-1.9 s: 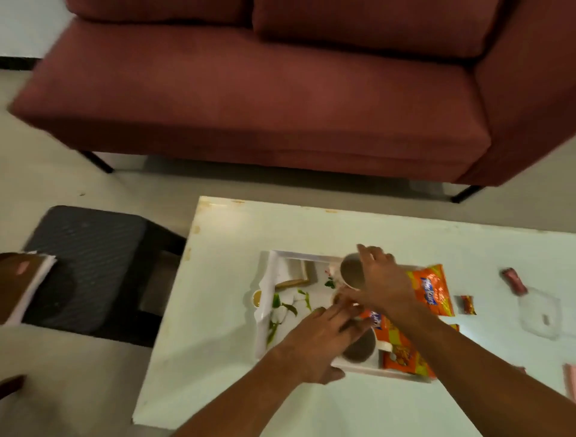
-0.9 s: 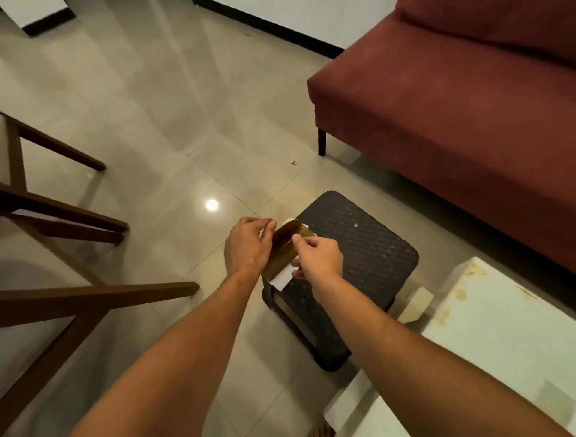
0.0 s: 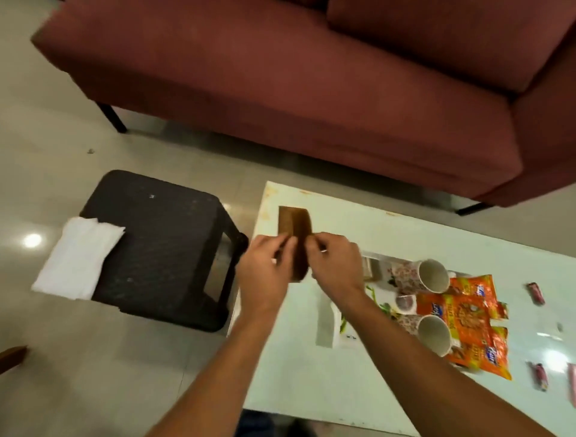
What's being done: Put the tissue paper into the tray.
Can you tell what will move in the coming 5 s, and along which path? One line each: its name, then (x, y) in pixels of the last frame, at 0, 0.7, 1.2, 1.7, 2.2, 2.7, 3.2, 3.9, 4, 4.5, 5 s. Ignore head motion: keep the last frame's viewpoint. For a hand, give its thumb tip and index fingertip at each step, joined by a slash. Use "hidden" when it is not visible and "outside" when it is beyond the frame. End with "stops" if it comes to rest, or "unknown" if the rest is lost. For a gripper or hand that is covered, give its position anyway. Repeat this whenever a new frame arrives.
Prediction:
wooden napkin holder: (294, 236) (367, 290) (362, 289) stops
white tissue papers: (78, 258) (78, 258) (78, 258) (87, 252) (92, 250) (98, 242) (101, 249) (221, 226) (267, 225) (400, 276) (388, 280)
left hand: (291, 241)/(285, 233) (371, 292)/(367, 286) (227, 258)/(229, 251) (55, 241)/(31, 242) (67, 248)/(63, 247) (88, 245)/(70, 241) (105, 245)/(87, 248) (207, 212)/(216, 218) (255, 215)/(264, 222) (413, 289)/(412, 282) (408, 293)/(398, 277)
right hand: (308, 236)/(302, 251) (386, 295)/(379, 304) (286, 268)/(284, 261) (92, 275)/(102, 264) (94, 271)/(91, 265) (93, 269)/(112, 258) (103, 266)/(105, 260) (232, 226)/(232, 223) (277, 227)/(277, 221) (393, 295)/(389, 295) (380, 299)/(382, 295)

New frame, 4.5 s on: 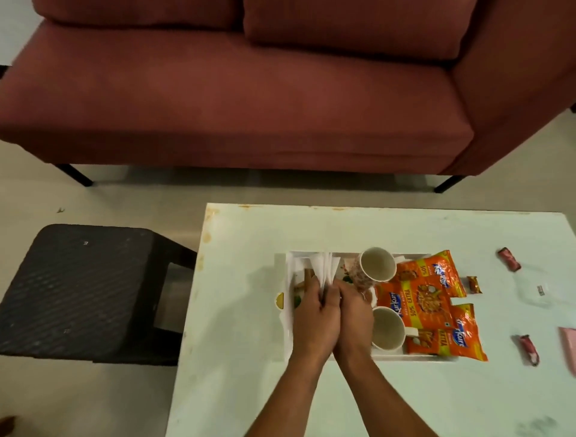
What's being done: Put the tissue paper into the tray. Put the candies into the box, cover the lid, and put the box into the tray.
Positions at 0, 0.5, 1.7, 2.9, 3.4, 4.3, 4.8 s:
white tissue papers: (325, 272) (320, 279) (313, 300) stops
red wrapped candy: (509, 259) (509, 259) (509, 259) (509, 259) (517, 266) (575, 280) hidden
red wrapped candy: (529, 350) (529, 350) hidden outside (575, 290) (575, 290) hidden
small gold wrapped candy: (473, 285) (473, 285) (473, 285) (529, 276) (571, 278) (571, 278) hidden
pink lid: (570, 349) (570, 349) (570, 349) (570, 349) (570, 349) outside outside
left hand: (333, 284)/(337, 277) (334, 289)/(327, 273) (494, 296)/(488, 282) (543, 279)/(531, 265) (516, 263)/(522, 245) (566, 269)/(552, 269) outside
right hand: (326, 294)/(321, 295) (321, 300)/(323, 295) (525, 324)/(519, 315) outside outside outside outside

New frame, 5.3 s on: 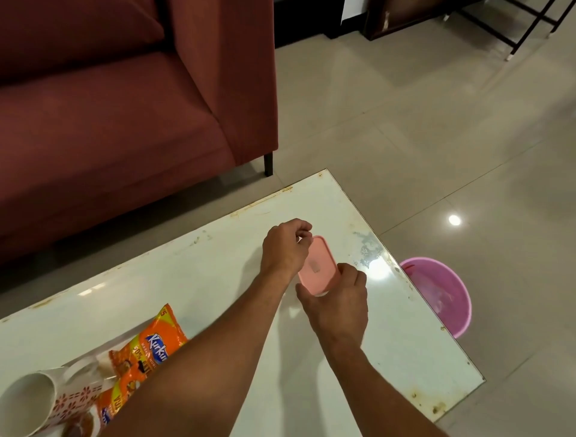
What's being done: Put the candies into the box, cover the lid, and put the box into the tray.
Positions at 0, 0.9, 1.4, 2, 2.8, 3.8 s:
clear plastic box: (315, 269) (314, 274) (229, 345) (225, 351) (225, 351) (223, 342)
pink lid: (317, 266) (315, 270) (230, 341) (227, 347) (227, 347) (223, 337)
left hand: (311, 235)/(309, 227) (307, 241)/(305, 243) (226, 308)/(231, 302) (65, 292)/(82, 272) outside outside
right hand: (297, 284)/(337, 267) (297, 291)/(332, 278) (204, 372)/(251, 334) (234, 383)/(251, 366) (162, 416)/(166, 418) (188, 363)/(231, 334)

